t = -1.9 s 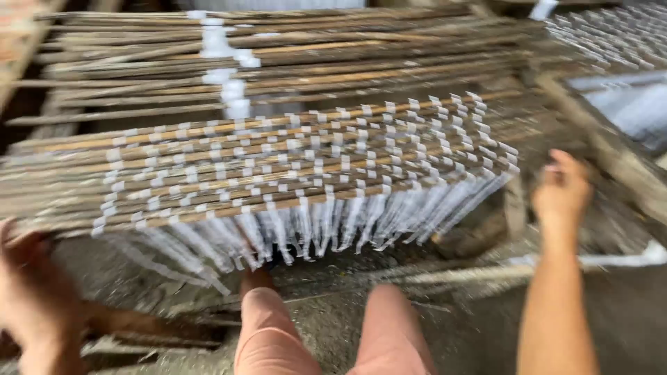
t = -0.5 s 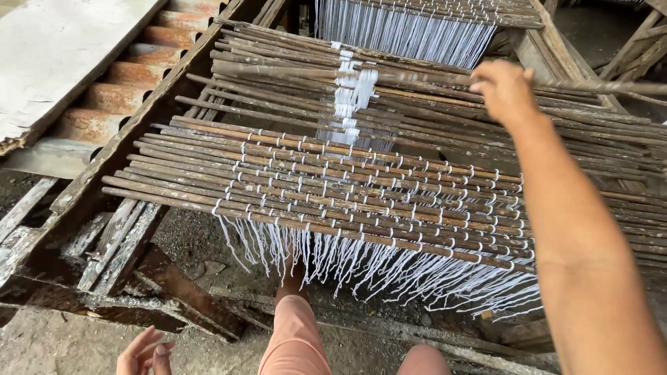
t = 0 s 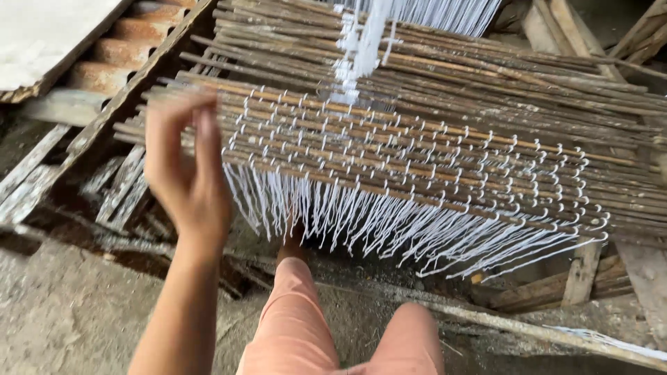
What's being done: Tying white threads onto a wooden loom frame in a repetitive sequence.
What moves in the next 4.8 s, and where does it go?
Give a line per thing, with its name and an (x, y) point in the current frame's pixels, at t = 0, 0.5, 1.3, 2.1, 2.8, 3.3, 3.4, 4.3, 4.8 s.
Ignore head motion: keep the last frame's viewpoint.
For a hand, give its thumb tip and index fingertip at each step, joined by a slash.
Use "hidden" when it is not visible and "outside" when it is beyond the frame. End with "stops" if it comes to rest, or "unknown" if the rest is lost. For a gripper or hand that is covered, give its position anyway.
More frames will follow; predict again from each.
long wooden rod: (459, 110) (472, 187) (425, 215) (355, 200) (372, 213) stops
bundle of white threads: (362, 131) (352, 269) (318, 237) (378, 245) (372, 223) (364, 230) (364, 229) (348, 224) (348, 222)
left hand: (204, 108)/(217, 94) (366, 176)/(394, 183) (306, 186)/(306, 201) (384, 230)/(372, 219) (379, 229)/(377, 225) (366, 225)/(370, 228) (368, 226)/(371, 229) (349, 224)/(349, 228) (366, 236)/(356, 230)

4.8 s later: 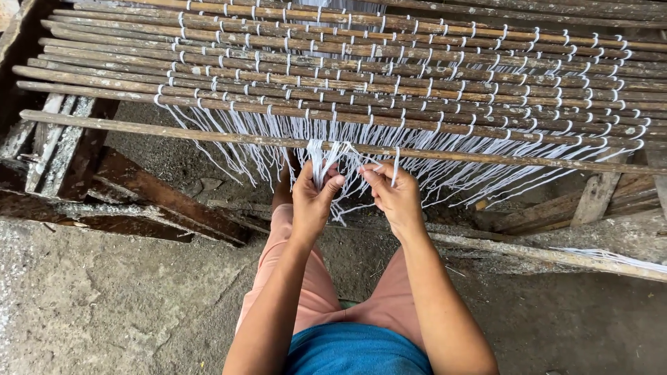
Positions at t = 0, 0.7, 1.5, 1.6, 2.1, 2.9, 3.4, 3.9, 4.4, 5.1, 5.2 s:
bundle of white threads: (323, 161) (325, 160) (309, 159) (303, 159) (298, 162) (297, 161) (302, 162) (327, 158) (317, 157) (297, 157) (298, 156)
left hand: (345, 175)/(334, 169) (344, 167)/(331, 175) (327, 169)/(318, 168) (320, 167)/(313, 174) (320, 175)/(320, 170) (297, 171)/(294, 187) (293, 183)/(305, 177) (352, 181)/(343, 172) (318, 160)/(329, 163) (310, 162)/(306, 168) (309, 164)/(306, 173)
right hand: (367, 174)/(365, 170) (391, 172)/(388, 172) (440, 165)/(429, 172) (478, 172)/(470, 174) (557, 176)/(544, 188) (596, 180)/(595, 187) (556, 205)/(523, 214) (384, 218)/(384, 227) (375, 161)/(370, 154) (435, 162)/(417, 165) (475, 166)/(460, 166)

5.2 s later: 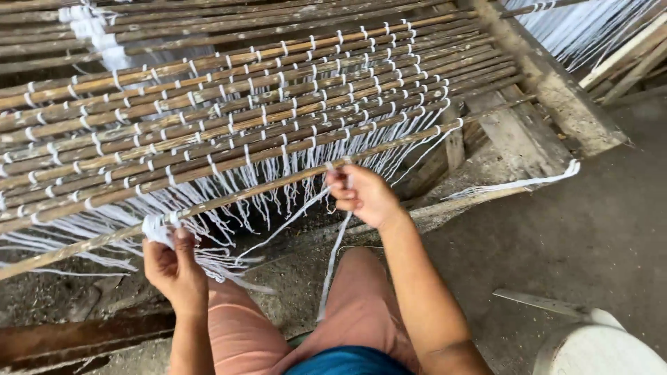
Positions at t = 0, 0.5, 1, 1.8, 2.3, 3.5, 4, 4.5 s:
bundle of white threads: (163, 230) (158, 229) (177, 220) (166, 229) (174, 224) (166, 228) stops
left hand: (179, 232)/(181, 243) (176, 229)/(174, 256) (188, 220)/(192, 225) (173, 224)/(179, 229) (179, 226)/(192, 227) (185, 225)/(195, 226) (173, 224)/(194, 218) (175, 225)/(197, 216)
right hand: (339, 167)/(327, 172) (404, 141)/(396, 154) (314, 226)/(324, 227) (212, 209)/(213, 210) (243, 201)/(235, 193) (241, 260)/(229, 212) (194, 213)/(192, 213) (251, 258)/(243, 261)

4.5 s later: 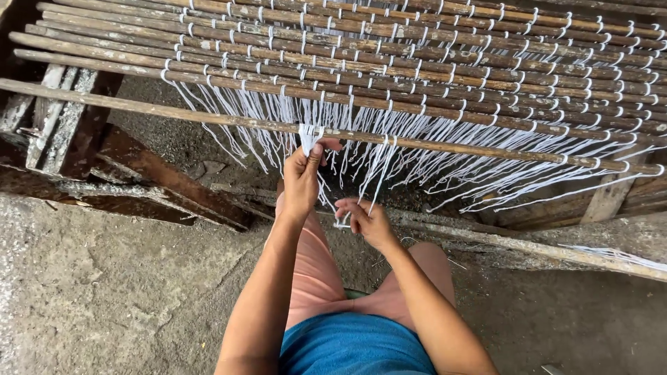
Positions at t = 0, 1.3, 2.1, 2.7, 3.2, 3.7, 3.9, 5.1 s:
left hand: (320, 142)/(338, 143) (314, 150)/(331, 152) (312, 149)/(317, 162) (317, 151)/(322, 160) (311, 156)/(319, 161) (304, 151)/(315, 158) (310, 153)/(321, 164) (298, 152)/(307, 150)
right hand: (348, 203)/(339, 201) (511, 160)/(473, 166) (434, 200)/(431, 212) (317, 155)/(317, 146) (326, 144)/(326, 141) (361, 134)/(360, 132) (322, 150)/(320, 147) (338, 139)/(329, 124)

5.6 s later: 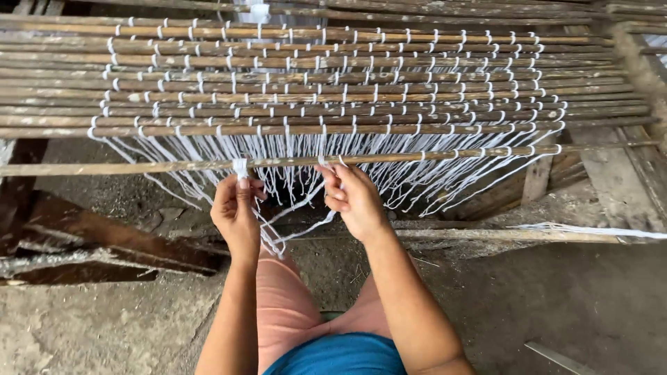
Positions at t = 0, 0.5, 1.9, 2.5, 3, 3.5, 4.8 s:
bundle of white threads: (241, 173) (242, 173) (244, 172) (239, 175) (239, 177) (241, 178) (193, 171)
left hand: (241, 179)/(249, 177) (245, 181)/(253, 179) (233, 187)/(248, 179) (241, 182)/(245, 177) (248, 181)/(251, 178) (250, 182)/(254, 182) (180, 178)/(193, 179)
right hand: (337, 166)/(326, 164) (383, 157)/(345, 175) (253, 183)/(259, 175) (261, 176)/(262, 169) (294, 165)/(289, 171) (336, 149)/(301, 165) (242, 176)/(231, 180)

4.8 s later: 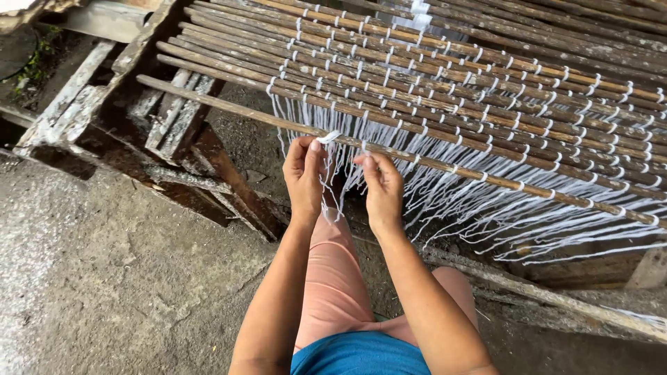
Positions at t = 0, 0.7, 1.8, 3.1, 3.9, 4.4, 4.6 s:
bundle of white threads: (326, 142) (321, 144) (308, 147) (298, 141) (271, 142) stops
left hand: (315, 144)/(323, 148) (313, 149)/(317, 150) (305, 156)/(312, 157) (287, 147)/(293, 150) (266, 160)/(268, 160) stops
right hand: (364, 158)/(352, 159) (346, 146)/(348, 144) (395, 147)/(348, 161) (327, 159)/(314, 164) (338, 218)/(341, 229) (344, 243)/(354, 246) (314, 209)/(316, 217)

